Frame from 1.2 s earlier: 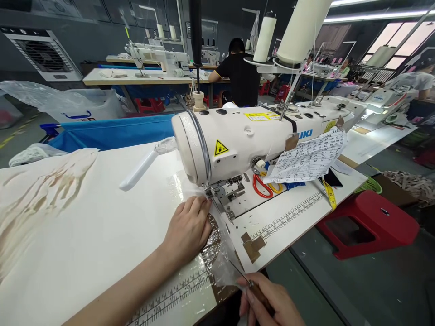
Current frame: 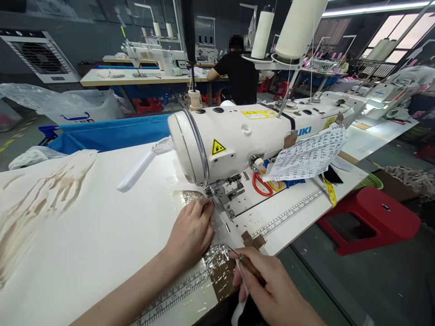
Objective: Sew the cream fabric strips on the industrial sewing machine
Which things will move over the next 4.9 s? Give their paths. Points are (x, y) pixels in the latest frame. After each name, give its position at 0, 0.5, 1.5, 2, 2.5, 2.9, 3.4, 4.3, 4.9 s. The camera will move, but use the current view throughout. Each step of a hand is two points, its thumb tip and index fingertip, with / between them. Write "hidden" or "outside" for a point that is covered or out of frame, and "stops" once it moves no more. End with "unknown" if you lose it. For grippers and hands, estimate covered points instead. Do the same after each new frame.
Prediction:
sheer white fabric strip: (229, 243) (211, 238) (217, 231) (215, 228) (218, 231) (229, 252) (241, 253) (242, 268) (236, 263)
wooden-handled awl: (245, 261) (221, 286) (223, 217) (222, 216) (222, 215) (252, 281) hidden hidden (253, 251)
left hand: (208, 218)/(214, 204) (203, 204)/(210, 204) (207, 203)/(210, 203) (207, 201)/(204, 204) (207, 203)/(212, 204) (206, 213)/(218, 207) (206, 226)/(220, 208) (205, 217)/(216, 204) (203, 213)/(216, 205)
right hand: (241, 266)/(227, 264) (227, 284)/(210, 275) (229, 226)/(222, 218) (227, 225)/(220, 217) (226, 225)/(221, 213) (261, 286)/(245, 280) unknown

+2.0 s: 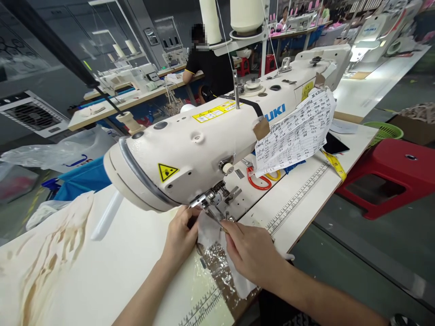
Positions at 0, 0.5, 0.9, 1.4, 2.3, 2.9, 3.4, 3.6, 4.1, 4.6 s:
sheer white fabric strip: (217, 241) (220, 243) (234, 265) (249, 260) (253, 278) (243, 277) (235, 267) (231, 264) (223, 264) (202, 276)
wooden-handled awl: (222, 225) (221, 224) (264, 292) hidden hidden (259, 258) (245, 247) (238, 242) (229, 241) (193, 314)
left hand: (202, 214)/(201, 218) (202, 217)/(208, 216) (204, 228)/(215, 217) (207, 240)/(218, 218) (204, 232)/(213, 215) (200, 229)/(212, 217) (201, 231)/(211, 218) (200, 231)/(209, 216) (203, 229)/(210, 215) (202, 219)/(208, 223)
right hand: (229, 234)/(221, 227) (228, 234)/(221, 222) (275, 295)/(256, 293) unknown

